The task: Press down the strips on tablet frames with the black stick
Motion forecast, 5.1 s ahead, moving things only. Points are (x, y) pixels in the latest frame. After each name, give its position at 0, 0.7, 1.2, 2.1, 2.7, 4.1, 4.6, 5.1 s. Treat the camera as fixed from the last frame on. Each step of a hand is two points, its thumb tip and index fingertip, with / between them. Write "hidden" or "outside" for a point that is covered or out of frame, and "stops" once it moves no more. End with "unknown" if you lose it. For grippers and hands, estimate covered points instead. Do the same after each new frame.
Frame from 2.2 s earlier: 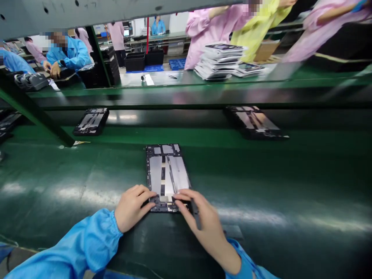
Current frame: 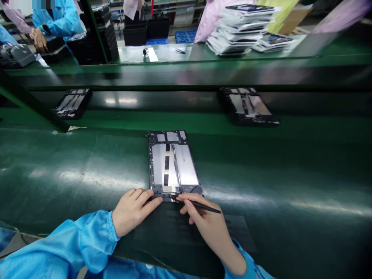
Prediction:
black stick: (199, 205) (189, 216) (192, 206) (175, 206) (173, 178) (172, 178) (189, 181) (190, 187)
left hand: (150, 203)/(160, 197) (148, 208)/(158, 203) (153, 234)/(159, 226) (153, 233)/(162, 228) (151, 206)/(156, 203) (150, 204)/(157, 201) stops
right hand: (185, 199)/(180, 198) (176, 211)/(170, 210) (180, 203)/(176, 207) (164, 207)/(167, 212) (162, 177)/(168, 179) (162, 180)/(166, 181) (178, 178)/(181, 182) (181, 186)/(182, 191)

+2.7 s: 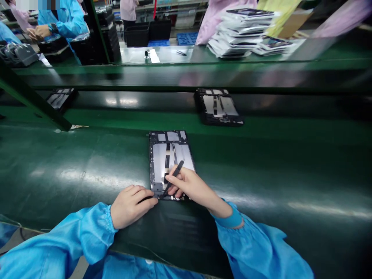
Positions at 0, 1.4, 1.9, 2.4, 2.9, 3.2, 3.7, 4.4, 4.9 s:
black stick: (173, 177) (172, 177) (189, 179) (190, 185) (188, 185) (188, 184) (188, 185) (209, 179) (160, 146)
black tablet frame with silver panels: (171, 164) (172, 164) (172, 163) (173, 163) (174, 162) (176, 162) (182, 161) (200, 163) (127, 137)
left hand: (151, 204)/(157, 201) (150, 202)/(157, 199) (149, 202)/(160, 198) (148, 201)/(159, 198) (149, 202)/(161, 197) (148, 202)/(161, 197) (147, 203)/(160, 197) (162, 200)/(167, 195) (127, 159)/(136, 151)
right hand: (162, 175)/(169, 178) (163, 178)/(167, 180) (179, 177)/(181, 180) (181, 184)/(181, 189) (178, 183)/(181, 189) (178, 183)/(181, 188) (179, 183)/(181, 189) (204, 173)/(201, 177) (154, 141)/(147, 145)

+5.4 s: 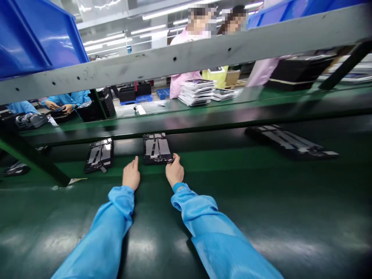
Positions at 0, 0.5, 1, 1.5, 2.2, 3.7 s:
black stick: (172, 160) (201, 200) (229, 245) (181, 271) (174, 269) (203, 273)
black tablet frame with silver panels: (158, 148) (166, 195) (170, 226) (169, 221) (167, 220) (164, 216)
left hand: (134, 170)/(136, 157) (146, 207)/(144, 193) (153, 253)/(152, 230) (158, 267)/(159, 265) (146, 273)/(157, 263) (148, 272)/(159, 262)
right hand: (171, 161)/(174, 154) (191, 204)/(189, 190) (204, 260)/(198, 227) (168, 261)/(162, 259) (167, 258)/(157, 252) (186, 265)/(180, 262)

